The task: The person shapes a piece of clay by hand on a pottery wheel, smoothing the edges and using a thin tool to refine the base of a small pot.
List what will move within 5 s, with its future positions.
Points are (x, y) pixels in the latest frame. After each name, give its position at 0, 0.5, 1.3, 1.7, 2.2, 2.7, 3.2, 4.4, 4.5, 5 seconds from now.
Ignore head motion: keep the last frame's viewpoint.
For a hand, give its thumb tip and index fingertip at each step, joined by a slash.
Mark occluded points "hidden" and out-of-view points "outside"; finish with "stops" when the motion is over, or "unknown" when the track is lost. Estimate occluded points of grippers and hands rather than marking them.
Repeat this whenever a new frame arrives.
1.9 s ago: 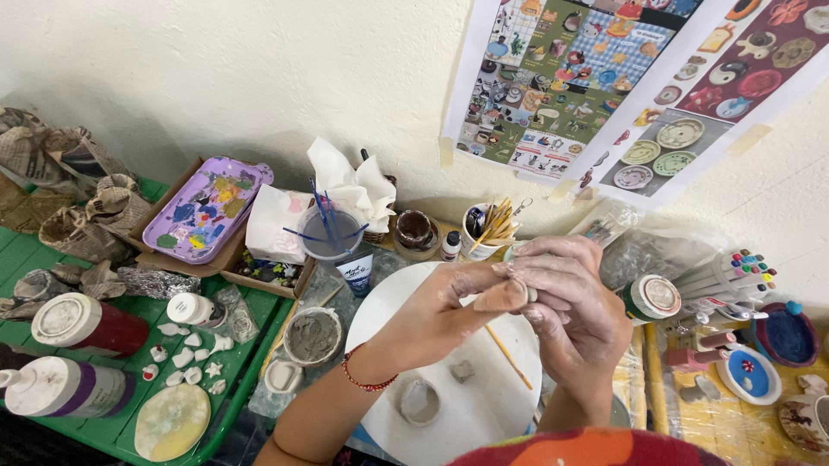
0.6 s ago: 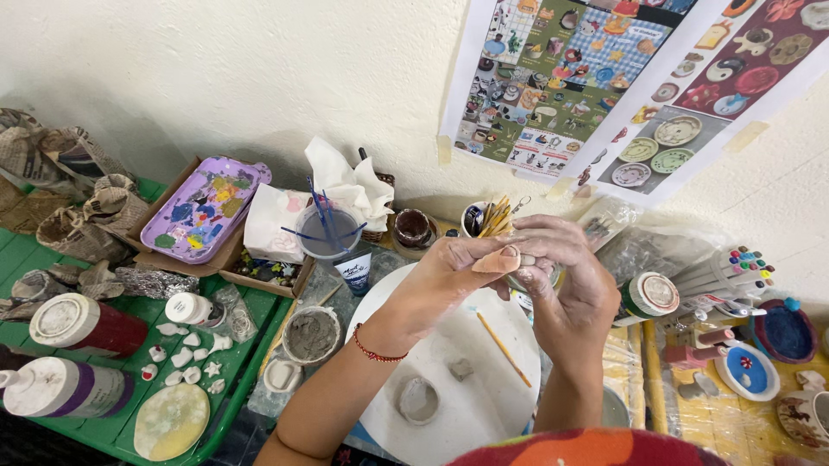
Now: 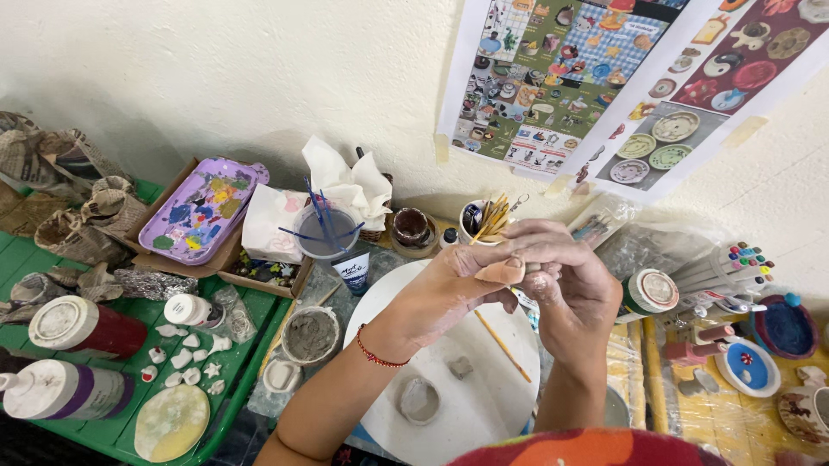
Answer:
small rounded clay piece: (532, 268) (539, 269) (535, 276) (523, 285) (503, 294) (496, 287) (492, 275) (460, 373) (463, 374) (451, 370)
left hand: (513, 268)/(537, 270) (510, 266)/(538, 266) (528, 293)/(544, 261) (513, 302)/(529, 281) (496, 323)/(517, 283) (488, 316)/(511, 275) (484, 302)/(506, 265) (440, 421)/(418, 359) (435, 426)/(422, 359) (430, 425)/(414, 350)
right hand: (533, 277)/(525, 256) (535, 272)/(538, 261) (538, 283)/(579, 249) (531, 288)/(507, 283) (513, 306)/(504, 302) (513, 292)/(493, 269) (511, 284)/(490, 258) (456, 382)/(461, 363) (461, 383)/(465, 359) (452, 377)/(451, 356)

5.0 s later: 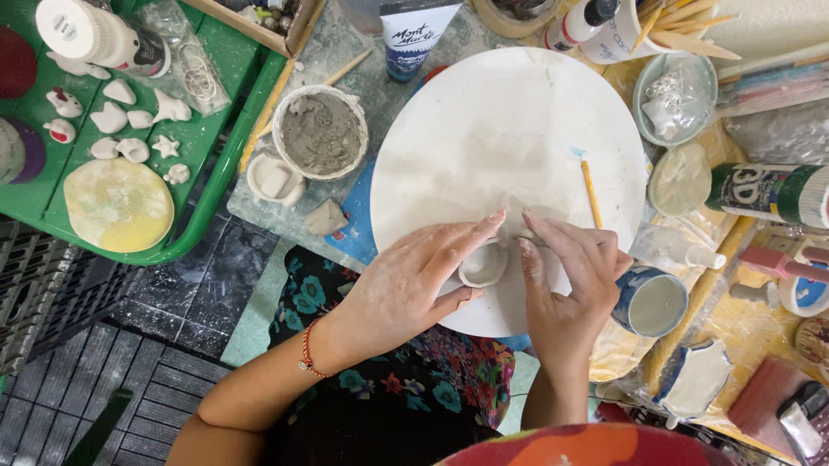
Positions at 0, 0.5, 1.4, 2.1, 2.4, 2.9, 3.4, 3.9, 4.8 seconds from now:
small rounded clay piece: (523, 236) (513, 235) (502, 240) (516, 244) (510, 233) (543, 259) (562, 285) hidden hidden
left hand: (477, 303)/(494, 215) (483, 298)/(496, 214) (486, 302)/(495, 215) (493, 310)/(496, 219) (505, 253)/(491, 230) (544, 264)/(514, 263) (572, 297)/(534, 279) (585, 285)/(542, 271) (426, 214)/(437, 205)
right hand: (519, 243)/(533, 220) (510, 246)/(530, 226) (502, 255)/(515, 231) (513, 256)/(529, 236) (521, 248)/(538, 226) (553, 266)/(543, 261) (570, 287)/(546, 274) (591, 292)/(559, 279) (639, 262)/(588, 263)

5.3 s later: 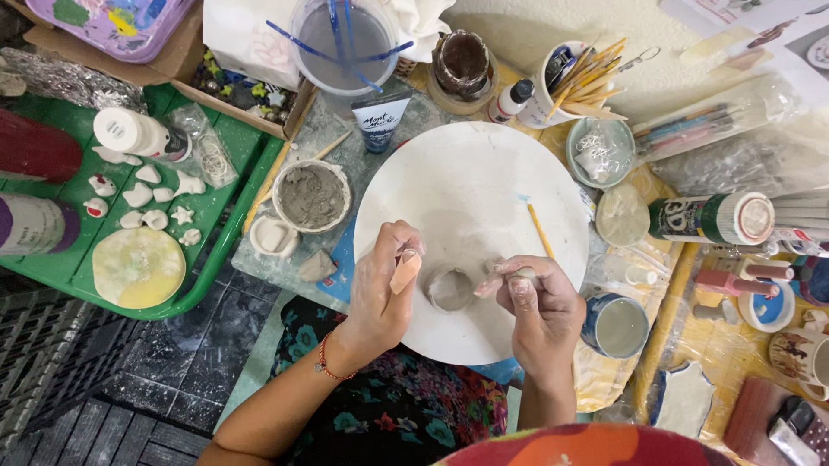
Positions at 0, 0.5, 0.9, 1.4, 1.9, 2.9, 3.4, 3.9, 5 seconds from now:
small rounded clay piece: (522, 273) (490, 278) (469, 265) (467, 263) (484, 267) (458, 267) stops
left hand: (412, 251)/(415, 243) (420, 253)/(417, 245) (424, 259)/(420, 250) (425, 260)/(420, 251) (432, 270)/(426, 250) (431, 279)/(427, 264) (450, 287)/(429, 262) (443, 288)/(429, 263) (449, 279)/(432, 265)
right hand: (515, 277)/(504, 267) (484, 282)/(484, 264) (471, 271)/(467, 250) (467, 271)/(474, 251) (475, 271)/(487, 256) (469, 278)/(476, 260) (465, 275)/(471, 259) (462, 281)/(472, 268) (489, 273)/(490, 258)

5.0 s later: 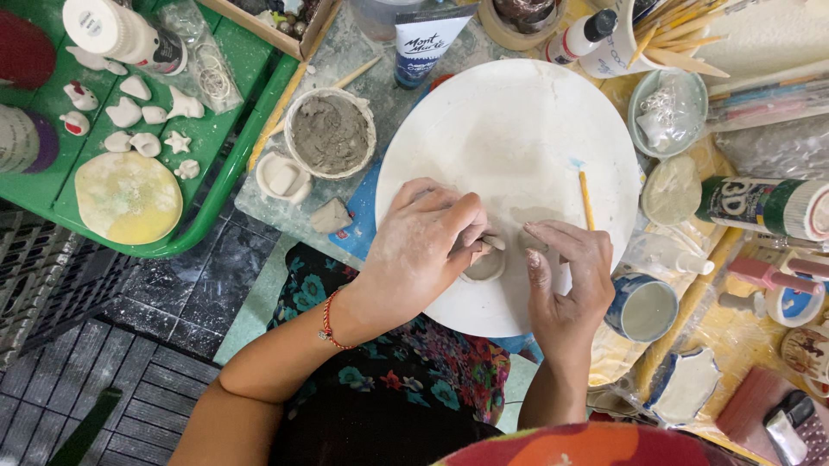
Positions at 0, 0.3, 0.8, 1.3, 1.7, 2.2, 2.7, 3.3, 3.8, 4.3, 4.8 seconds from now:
small gray clay pot: (483, 261) (485, 263) (522, 229) outside outside outside outside outside outside outside outside
small rounded clay piece: (494, 241) (494, 243) (532, 204) hidden hidden hidden hidden outside outside outside outside
left hand: (486, 251)/(470, 235) (483, 255)/(473, 229) (524, 213)/(502, 184) outside outside outside unknown
right hand: (529, 247)/(536, 231) (535, 248)/(539, 232) (540, 246)/(578, 212) (776, 181)/outside outside outside outside outside outside outside outside

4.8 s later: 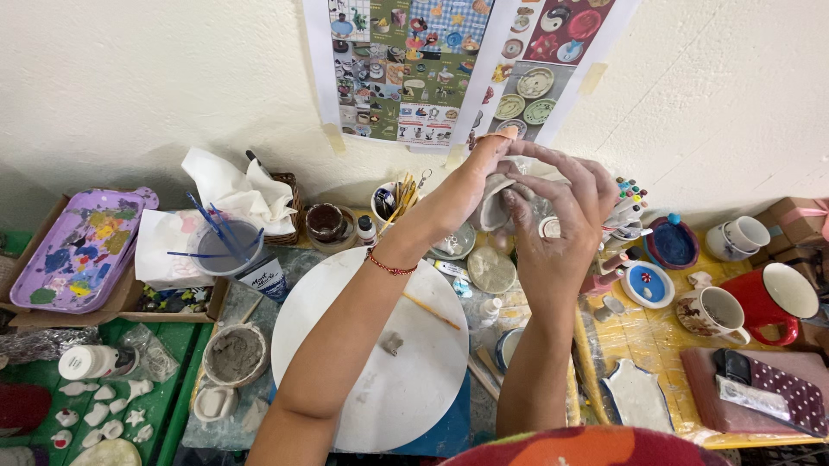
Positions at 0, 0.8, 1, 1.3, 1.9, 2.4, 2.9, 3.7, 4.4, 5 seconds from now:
small gray clay pot: (496, 203) (512, 196) (511, 186) (470, 134) (523, 174) (528, 185) (522, 189) (492, 146) (515, 171) (515, 189)
small rounded clay piece: (514, 192) (528, 182) (505, 151) (475, 109) (539, 160) (541, 166) (543, 173) (502, 118) (526, 148) (532, 173)
left hand: (504, 126)/(545, 153) (514, 157)/(530, 156) (508, 147)/(524, 147) (442, 108)/(485, 96) (506, 144)/(534, 143) (516, 151)/(538, 142) (516, 154)/(544, 155) (470, 114)/(506, 81) (490, 119)/(555, 125) (510, 146)/(529, 148)
right hand: (508, 200)/(520, 181) (523, 190)/(532, 180) (541, 180)/(541, 166) (553, 175)/(548, 157) (550, 175)/(574, 154) (540, 176)/(548, 162) (533, 183)/(547, 167) (511, 186)/(544, 149) (498, 204)/(540, 154) (532, 193)/(553, 180)

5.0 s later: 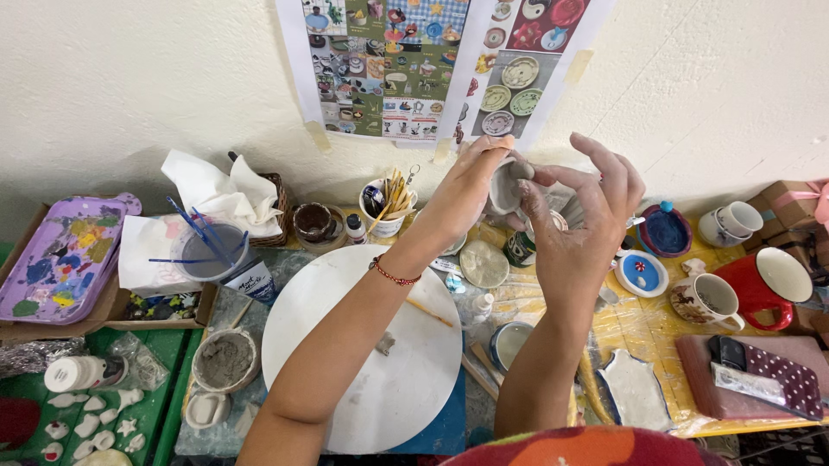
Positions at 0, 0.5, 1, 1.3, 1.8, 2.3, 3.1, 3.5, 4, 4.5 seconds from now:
small gray clay pot: (506, 186) (509, 191) (516, 196) (514, 193) (512, 192) (512, 198) (506, 200) (505, 190) (496, 178) (435, 135)
small rounded clay piece: (522, 170) (531, 177) (546, 175) (529, 174) (523, 177) (530, 178) (525, 183) (519, 173) (504, 160) (427, 112)
left hand: (499, 143)/(519, 145) (504, 147)/(532, 161) (506, 152)/(532, 170) (506, 149)/(533, 160) (508, 154)/(521, 140) (505, 160)/(515, 150) (501, 163)/(512, 161) (494, 153)/(516, 160) (481, 144)/(506, 149) (408, 110)/(447, 92)
right hand: (522, 190)/(541, 176) (530, 186)/(539, 171) (548, 183)/(551, 167) (529, 181)/(538, 163) (513, 189)/(534, 160) (521, 187)/(532, 173) (516, 194)/(526, 178) (530, 183)/(533, 162) (547, 169)/(547, 147) (534, 171)/(541, 145)

